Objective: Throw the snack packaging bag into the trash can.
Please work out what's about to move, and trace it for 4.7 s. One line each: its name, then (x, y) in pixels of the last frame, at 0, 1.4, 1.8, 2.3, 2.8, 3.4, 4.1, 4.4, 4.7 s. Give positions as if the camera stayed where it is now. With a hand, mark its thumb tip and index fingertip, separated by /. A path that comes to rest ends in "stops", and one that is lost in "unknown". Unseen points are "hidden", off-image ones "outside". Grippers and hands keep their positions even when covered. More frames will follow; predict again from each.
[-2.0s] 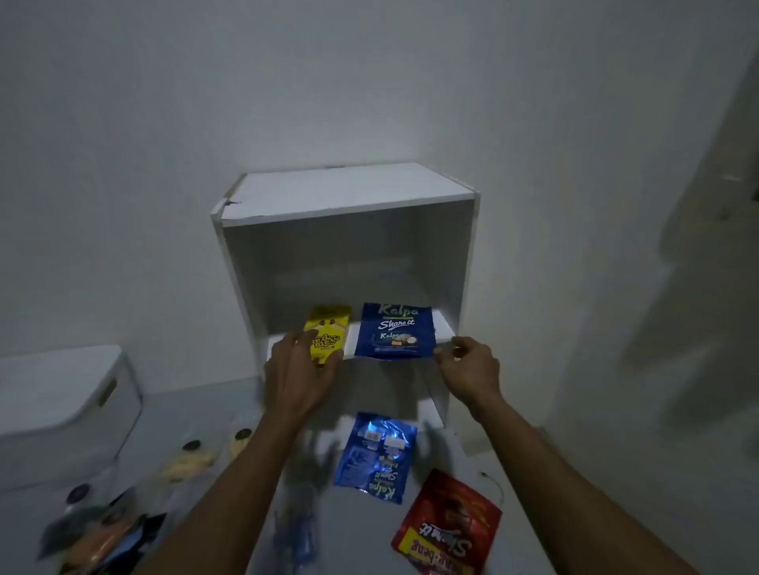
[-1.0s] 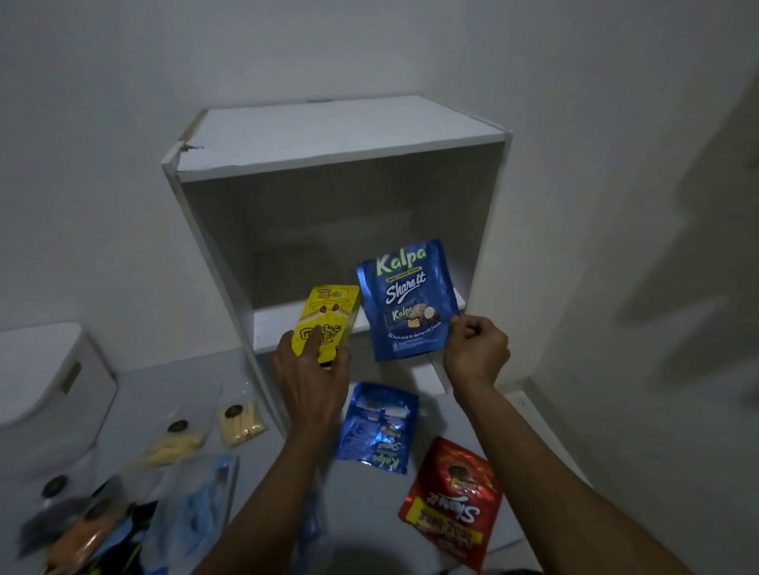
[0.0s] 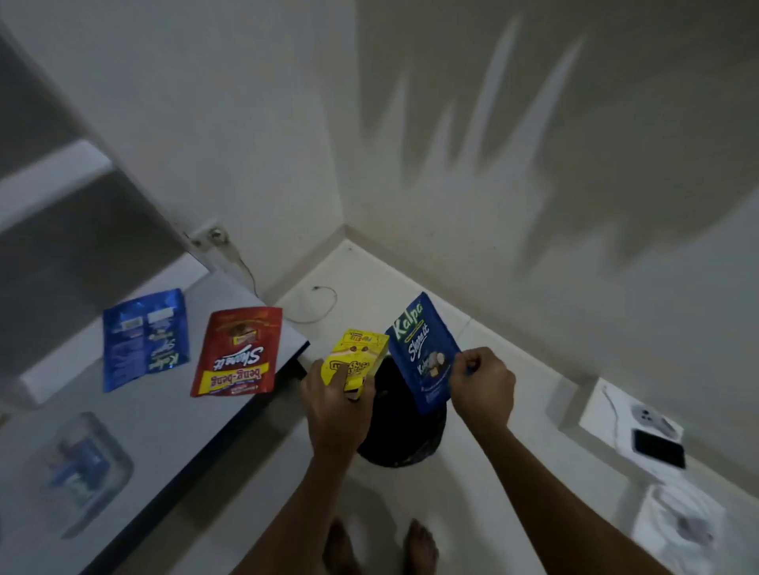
yellow snack packet: (355, 358) (384, 421) (384, 421) (384, 421) (384, 421) (384, 421) (384, 421) (384, 421) hidden
blue Kalpa snack pouch: (422, 351) (404, 424) (404, 424) (404, 424) (404, 424) (404, 424) (404, 424) (404, 424) hidden
blue Kalpa snack pouch: (146, 338) (146, 338) (146, 338) (153, 338) (169, 341) (220, 308) (390, 364) (388, 371) (382, 419)
red Beng-Beng snack pouch: (238, 351) (238, 351) (238, 351) (263, 361) (281, 365) (361, 317) (423, 384) (420, 392) (398, 414)
left hand: (369, 382)/(351, 372) (256, 379)/(236, 371) (135, 366)/(112, 373) (143, 357)/(108, 374) (113, 362)/(109, 372) (172, 325)/(175, 323) (368, 364)/(366, 369) (371, 373)/(369, 375) (369, 376)/(359, 372)
right hand: (465, 356)/(461, 362) (329, 349)/(342, 341) (257, 321)/(282, 313) (253, 313)/(292, 310) (256, 306)/(270, 312) (338, 275)/(344, 285) (441, 368)/(440, 372) (424, 377)/(426, 379) (415, 376)/(426, 374)

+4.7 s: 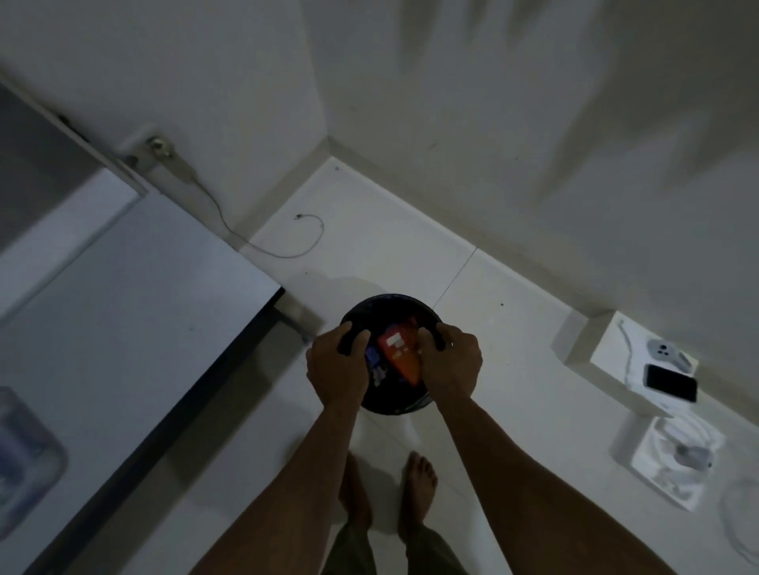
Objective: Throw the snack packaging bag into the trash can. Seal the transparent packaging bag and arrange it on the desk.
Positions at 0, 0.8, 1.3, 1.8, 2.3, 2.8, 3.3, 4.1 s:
left hand: (364, 329)/(351, 324) outside outside outside outside outside outside unknown
right hand: (424, 328)/(437, 324) (75, 409)/(81, 402) outside outside outside outside outside unknown

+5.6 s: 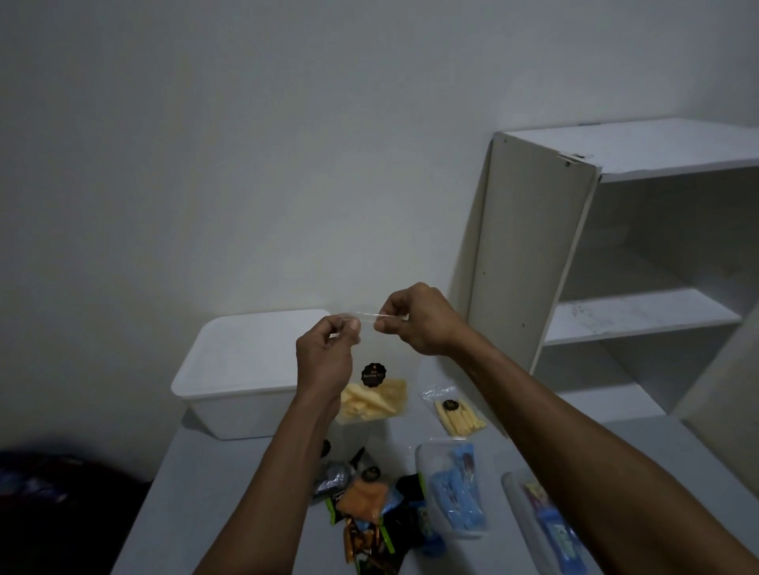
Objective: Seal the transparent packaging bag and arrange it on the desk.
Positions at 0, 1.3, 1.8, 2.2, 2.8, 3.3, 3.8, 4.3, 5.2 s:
large clear zip bag of yellow sticks: (372, 377) (365, 368) (371, 369) (366, 370) (367, 356) (354, 366) (359, 354) (363, 357) (391, 342)
left hand: (357, 321)/(360, 321) (334, 315)/(334, 315) (343, 316)/(344, 317) (346, 319)/(348, 319) (355, 332)/(359, 338) (353, 333)/(355, 342) (339, 319)/(328, 315) (336, 314)/(340, 315) (367, 324)/(369, 323)
right hand: (372, 324)/(383, 326) (394, 314)/(401, 316) (384, 313)/(390, 317) (379, 308)/(386, 326) (367, 333)/(367, 345) (367, 340)/(368, 355) (387, 335)/(388, 347) (407, 318)/(407, 319) (418, 322)/(416, 326)

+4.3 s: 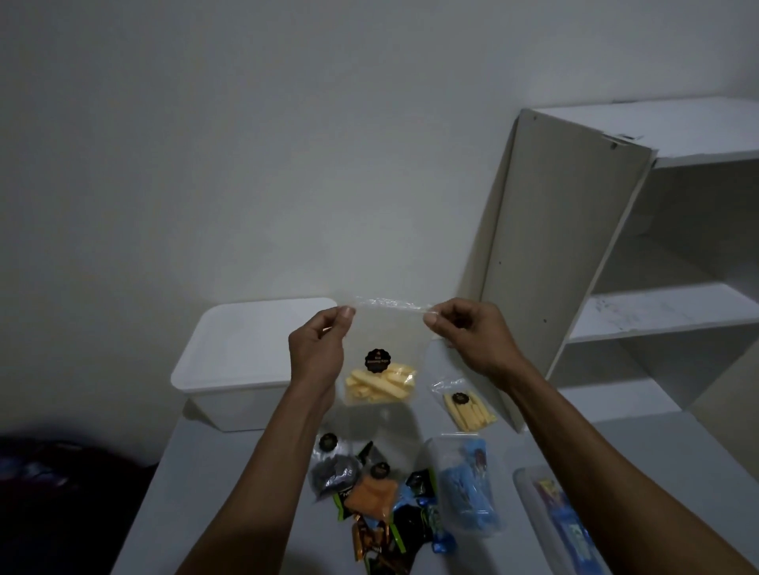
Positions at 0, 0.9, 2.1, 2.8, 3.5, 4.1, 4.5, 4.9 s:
large clear zip bag of yellow sticks: (379, 357) (403, 330) (386, 316) (377, 321) stops
clear zip bag of dark snacks: (332, 459) (332, 459) (332, 459) (332, 459) (332, 452) (327, 422) (374, 378) (405, 378)
left hand: (350, 309)/(354, 310) (376, 315)/(378, 315) (360, 308)/(353, 315) (328, 409)/(328, 411) (303, 426)/(304, 430) (292, 409)/(298, 412) (339, 337)/(343, 340) (378, 320)/(385, 327)
right hand: (428, 316)/(427, 316) (430, 314)/(429, 318) (407, 303)/(410, 303) (387, 405)/(384, 399) (339, 427)/(348, 413) (341, 387)/(342, 396) (395, 335)/(400, 338) (398, 320)/(403, 322)

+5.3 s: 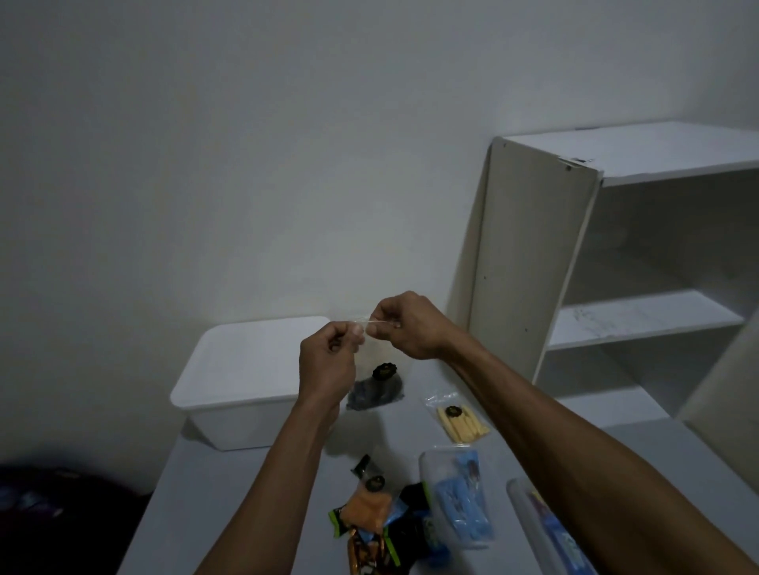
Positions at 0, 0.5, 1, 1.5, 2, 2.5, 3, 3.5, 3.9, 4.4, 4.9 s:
clear zip bag of dark snacks: (378, 371) (374, 372) (368, 366) (358, 359) (355, 363) (353, 368) (355, 377) (357, 378) (361, 393) (374, 381) (393, 388)
left hand: (357, 327)/(363, 334) (349, 324)/(353, 328) (342, 321)/(345, 325) (330, 320)/(332, 324) (322, 317)/(329, 319) (336, 308)/(328, 317) (343, 337)/(341, 354) (344, 341)/(347, 350) (351, 351)/(353, 358) (346, 339)/(349, 339) (364, 356)/(365, 355)
right hand: (363, 327)/(373, 332) (366, 318)/(371, 323) (378, 319)/(383, 320) (373, 318)/(381, 321) (371, 311)/(378, 323) (357, 319)/(369, 335) (353, 332)/(355, 347) (357, 336)/(368, 359) (371, 353)/(379, 371) (395, 332)/(397, 342) (419, 350)/(417, 356)

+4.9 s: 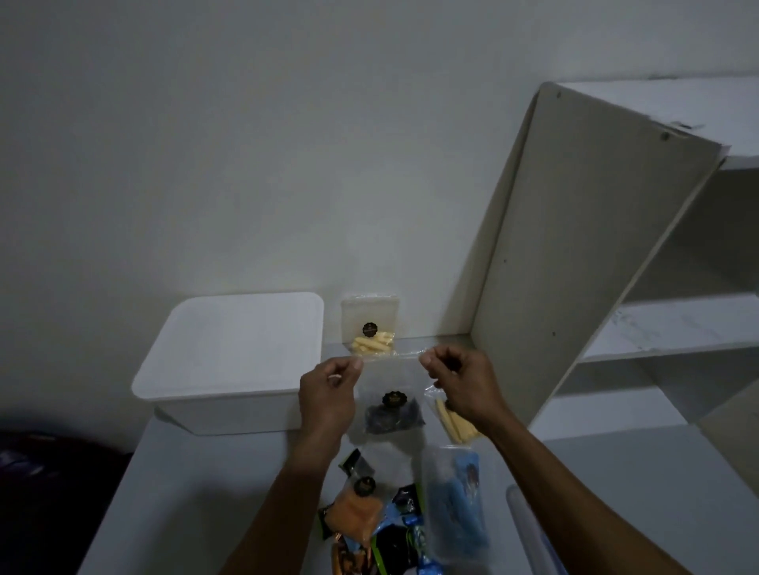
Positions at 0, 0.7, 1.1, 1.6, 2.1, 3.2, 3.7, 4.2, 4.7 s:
clear zip bag of dark snacks: (393, 397) (376, 338) (373, 336) (372, 339) (372, 339) (372, 339) (372, 339) (372, 339) hidden
small clear zip bag of yellow sticks: (454, 416) (454, 416) (454, 416) (454, 416) (454, 416) (442, 381) (413, 381) (410, 415) (408, 411)
left hand: (360, 359)/(361, 358) (352, 318)/(353, 320) (349, 312)/(350, 313) (360, 326)/(351, 334) (411, 399)/(399, 399) (421, 357)/(424, 359) (391, 354)/(395, 351) (387, 372)/(394, 375) (386, 363)/(392, 364)
right hand: (426, 356)/(423, 361) (396, 315)/(396, 320) (389, 310)/(390, 311) (405, 325)/(411, 320) (462, 396)/(464, 391) (454, 355)/(454, 356) (429, 358)/(431, 352) (401, 374)/(405, 373) (396, 362)/(401, 367)

